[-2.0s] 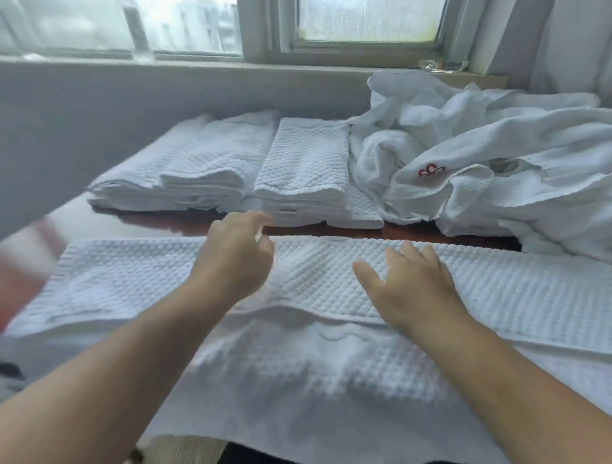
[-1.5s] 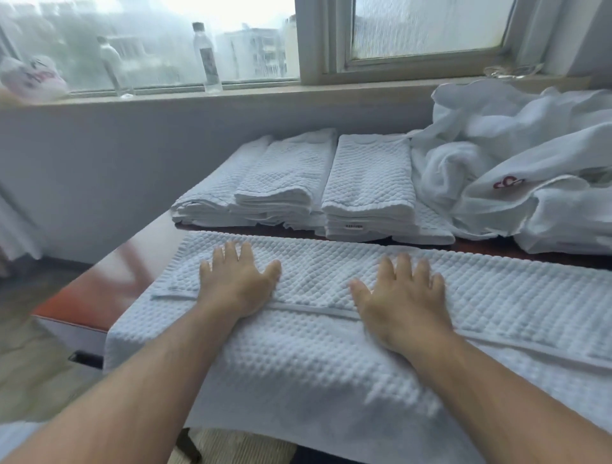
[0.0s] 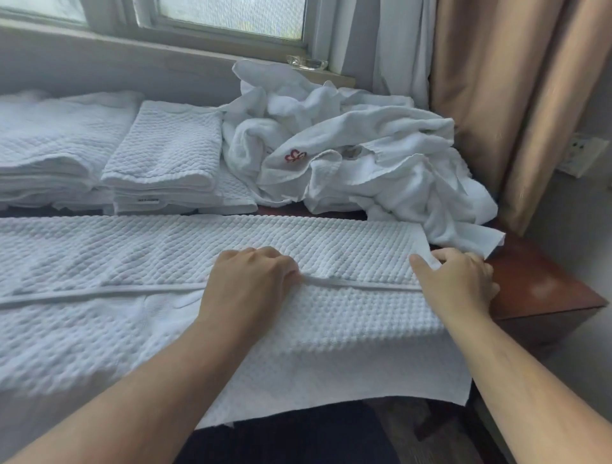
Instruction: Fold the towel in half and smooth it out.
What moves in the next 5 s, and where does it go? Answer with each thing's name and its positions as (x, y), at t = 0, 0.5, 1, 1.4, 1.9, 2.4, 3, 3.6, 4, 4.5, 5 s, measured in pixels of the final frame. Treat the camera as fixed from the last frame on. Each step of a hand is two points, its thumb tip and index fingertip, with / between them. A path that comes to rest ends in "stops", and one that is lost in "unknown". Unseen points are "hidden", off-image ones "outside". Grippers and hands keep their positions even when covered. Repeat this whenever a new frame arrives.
white waffle-textured towel: (163, 301) (171, 304) (168, 314) (173, 318) (161, 296) (250, 264) (187, 287) (211, 258) (167, 269) (142, 284) (156, 287)
left hand: (294, 263)/(293, 270) (307, 270)/(283, 291) (327, 350)/(330, 308) (336, 335)/(336, 293) (306, 269)/(304, 280) (325, 193)/(319, 199) (243, 231)/(247, 208) outside outside outside outside
right hand: (414, 253)/(426, 263) (441, 254)/(439, 254) (460, 336)/(488, 322) (454, 321)/(450, 310) (433, 262)/(437, 259) (419, 202)/(438, 225) (304, 250)/(310, 240) (49, 336)/(21, 323) outside outside outside/(31, 217)

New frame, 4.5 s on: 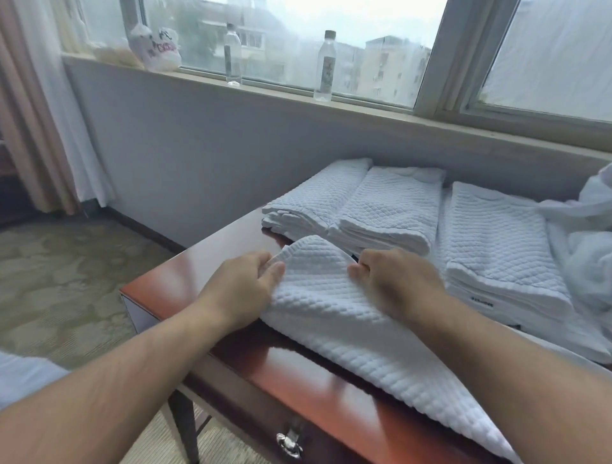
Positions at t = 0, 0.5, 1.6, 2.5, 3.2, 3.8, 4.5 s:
white waffle-textured towel: (421, 368) (423, 372) (484, 389) (450, 371) (467, 379) (459, 372) (489, 388)
left hand: (281, 261)/(270, 278) (267, 267)/(257, 278) (388, 307)/(386, 302) outside outside outside outside
right hand: (352, 256)/(371, 274) (363, 263)/(378, 278) (478, 308)/(508, 345) outside outside outside outside

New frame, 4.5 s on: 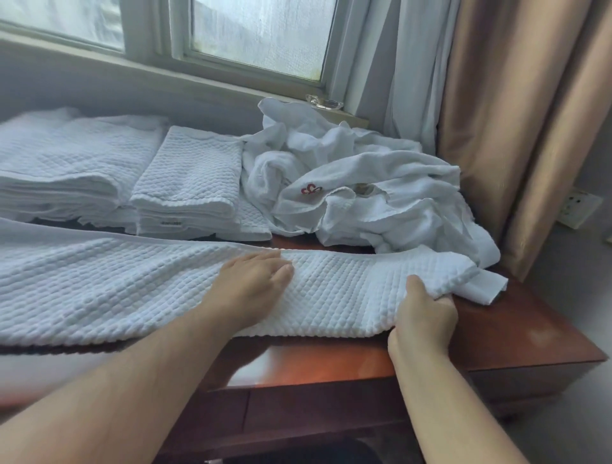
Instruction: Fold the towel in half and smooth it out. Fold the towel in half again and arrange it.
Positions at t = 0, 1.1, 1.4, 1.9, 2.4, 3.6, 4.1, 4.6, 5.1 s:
white waffle-textured towel: (167, 287) outside outside outside (20, 277) (19, 260) outside outside outside
left hand: (288, 263)/(294, 262) outside outside outside outside (18, 279)/outside outside outside outside
right hand: (412, 277)/(421, 266) outside outside (61, 255)/(55, 261) (152, 250)/(202, 237) (104, 256)/(129, 213) (107, 185)/(108, 152) (23, 77)/(29, 60) (33, 50)/(40, 58)

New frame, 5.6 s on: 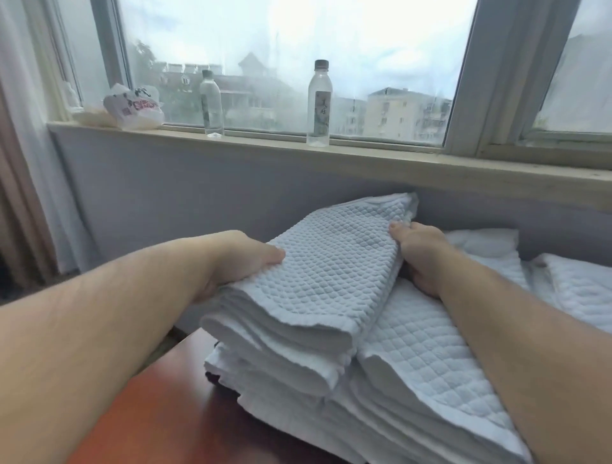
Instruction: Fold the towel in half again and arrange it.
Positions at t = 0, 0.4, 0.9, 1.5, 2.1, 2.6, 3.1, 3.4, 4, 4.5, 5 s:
white waffle-textured towel: (330, 263) (338, 258) (344, 260) (417, 389) stops
left hand: (285, 256)/(277, 279) (376, 288)/(330, 249) (369, 293)/(325, 249) unknown
right hand: (387, 222)/(379, 226) (387, 222)/(381, 212) (398, 301)/(386, 293) unknown

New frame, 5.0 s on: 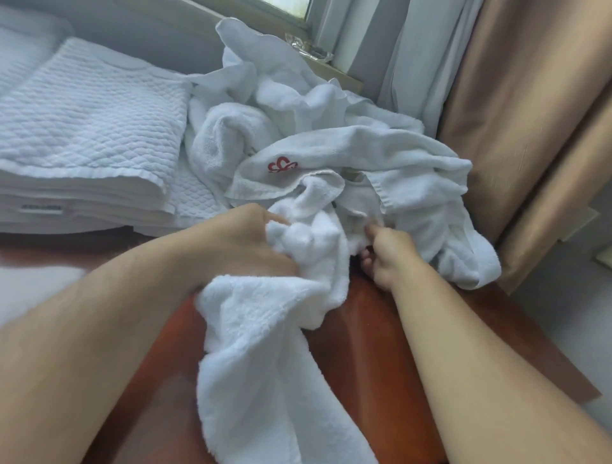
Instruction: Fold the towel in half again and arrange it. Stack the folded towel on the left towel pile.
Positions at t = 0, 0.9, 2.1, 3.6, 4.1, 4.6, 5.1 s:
white terry towel with blue logo: (282, 301) (317, 247) (301, 256) (315, 377) (238, 422) outside (153, 411)
left hand: (294, 271)/(301, 263) (297, 203)/(269, 194) (184, 183)/(147, 85) outside/(280, 414) outside/(111, 370) outside (44, 261)/(64, 226)
right hand: (363, 224)/(359, 229) (419, 175)/(391, 168) (497, 215)/(465, 201) outside/(358, 368) outside/(345, 363) outside/(348, 452) (247, 290)/(264, 285)

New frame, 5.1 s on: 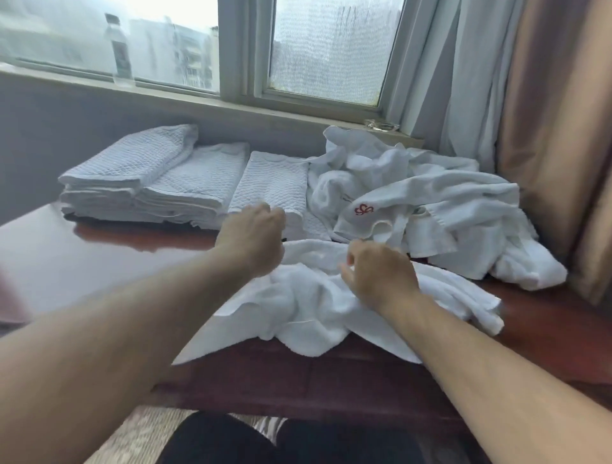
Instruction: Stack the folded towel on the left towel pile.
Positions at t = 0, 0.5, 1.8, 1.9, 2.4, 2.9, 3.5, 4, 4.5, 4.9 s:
white terry towel with blue logo: (311, 297) (318, 278) (307, 281) (305, 280) (291, 291) (284, 300) (278, 304) (278, 304) (281, 301) (283, 298)
left hand: (275, 239)/(278, 229) (230, 255)/(233, 260) (180, 283)/(193, 279) (168, 281)/(179, 279) (164, 287)/(155, 302) (337, 271)/(336, 260) (327, 272)/(318, 267) (361, 292)/(332, 269) (370, 304)/(363, 274) (369, 303)/(362, 272)
right hand: (346, 260)/(354, 259) (280, 284)/(284, 298) (257, 268)/(252, 273) (255, 265)/(250, 266) (253, 268)/(247, 265) (402, 295)/(399, 308) (441, 273)/(436, 282) (427, 271)/(425, 268) (447, 280)/(464, 277) (445, 291)/(448, 290)

